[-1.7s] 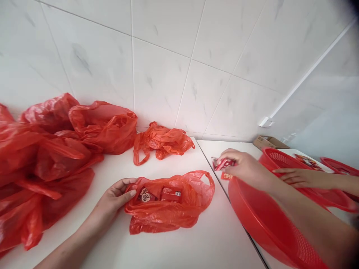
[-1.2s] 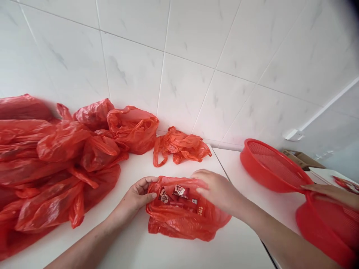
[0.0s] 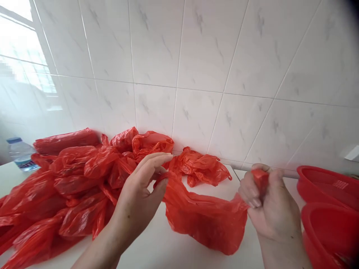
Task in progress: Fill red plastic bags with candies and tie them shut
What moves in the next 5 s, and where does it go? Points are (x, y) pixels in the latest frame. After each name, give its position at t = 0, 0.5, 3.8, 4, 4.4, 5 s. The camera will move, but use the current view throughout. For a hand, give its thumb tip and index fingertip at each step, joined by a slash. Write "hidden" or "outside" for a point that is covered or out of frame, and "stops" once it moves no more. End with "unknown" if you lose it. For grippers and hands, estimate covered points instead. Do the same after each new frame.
red plastic bag: (205, 218) (185, 226) (83, 161) (75, 171) stops
red plastic bag: hidden hidden hidden hidden (194, 164) (189, 158)
crumpled red plastic bags: (202, 167) (202, 167) (202, 167) (202, 167) (202, 167) (211, 168)
left hand: (166, 179)/(171, 157) (200, 221)/(200, 189) (90, 161)/(83, 150) (134, 159)/(134, 153) (193, 178)/(196, 173) (179, 165)/(177, 157)
right hand: (274, 166)/(253, 174) (175, 215)/(187, 232) (204, 189)/(208, 180) (205, 192)/(203, 186) (200, 195)/(201, 187) (200, 191)/(204, 181)

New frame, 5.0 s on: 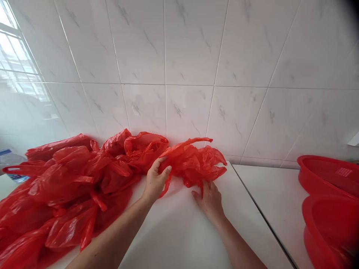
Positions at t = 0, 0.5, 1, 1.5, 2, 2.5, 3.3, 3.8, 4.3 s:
red plastic bag: (181, 157) (161, 150) (161, 161) (163, 222) (162, 206) (164, 219) (170, 237) (165, 225) (171, 237)
crumpled red plastic bags: (203, 166) (191, 168) (214, 177) (212, 170) (211, 172) stops
left hand: (169, 166)/(168, 157) (156, 168)/(153, 159) (149, 164)/(148, 155) (150, 206)/(152, 190) (142, 198)/(140, 193) (159, 223)/(159, 199) (142, 210)/(139, 215) (119, 195)/(116, 191) (161, 223)/(166, 219)
right hand: (196, 190)/(201, 180) (193, 188)/(204, 173) (197, 192)/(195, 184) (198, 180)/(197, 182) (186, 202)/(184, 210) (176, 225)/(177, 227) (177, 225)/(174, 231) unknown

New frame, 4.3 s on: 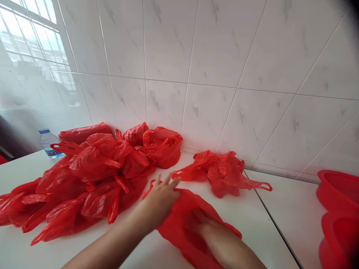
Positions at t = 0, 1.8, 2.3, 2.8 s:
red plastic bag: (188, 224) (197, 222) (197, 223) (201, 223)
left hand: (179, 211)/(185, 207) (179, 206)/(180, 198) stops

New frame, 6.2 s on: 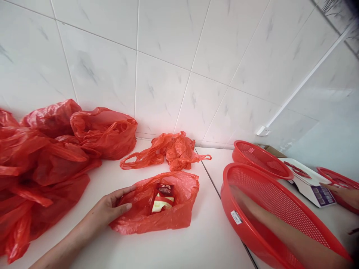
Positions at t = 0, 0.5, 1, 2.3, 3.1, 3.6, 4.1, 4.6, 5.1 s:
red plastic bag: (157, 204) (159, 204) (154, 206) (155, 204) (163, 184) (164, 187) (163, 205) (169, 201) (170, 202)
handful of red and pink wrapped candies: hidden (233, 169) (166, 191) (166, 191) hidden hidden hidden hidden hidden
red plastic colander with sticker: (275, 217) (275, 217) (275, 217) hidden (249, 179) stops
left hand: (133, 202)/(137, 186) (134, 202)/(139, 186) (134, 205)/(139, 188) (132, 202)/(137, 185) (118, 158)/(115, 151) (125, 155)/(125, 135) (160, 180)/(166, 161) (155, 173)/(156, 180) (158, 179)/(156, 184)

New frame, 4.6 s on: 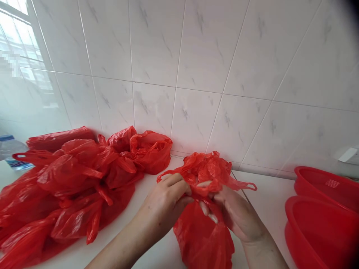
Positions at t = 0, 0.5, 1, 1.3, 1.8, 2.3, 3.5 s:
red plastic bag: (203, 232) (203, 233) (209, 235) (210, 238) (208, 237) (120, 151) (67, 168)
red plastic bag: (186, 167) (186, 167) (186, 167) (186, 167) (186, 167) (186, 167) (186, 178)
crumpled red plastic bags: (216, 170) (216, 170) (216, 170) (216, 170) (216, 170) (213, 177) (216, 176)
left hand: (189, 195)/(190, 202) (191, 201)/(189, 206) (198, 240)/(191, 253) outside/(209, 263) (190, 256)/(193, 250) (99, 149)/(114, 138) (179, 209)/(178, 213)
right hand: (215, 184)/(201, 201) (207, 194)/(197, 187) (210, 183)/(203, 180) (206, 183)/(206, 183) (210, 181)/(212, 189) (210, 186)/(212, 192) (187, 193)/(187, 201)

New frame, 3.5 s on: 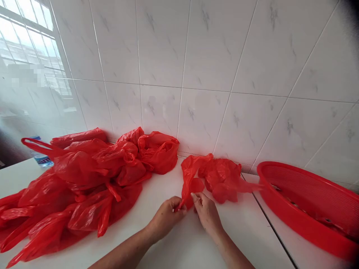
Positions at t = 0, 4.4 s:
red plastic bag: (192, 179) (193, 227)
left hand: (184, 210)/(183, 215) (165, 209)/(168, 207)

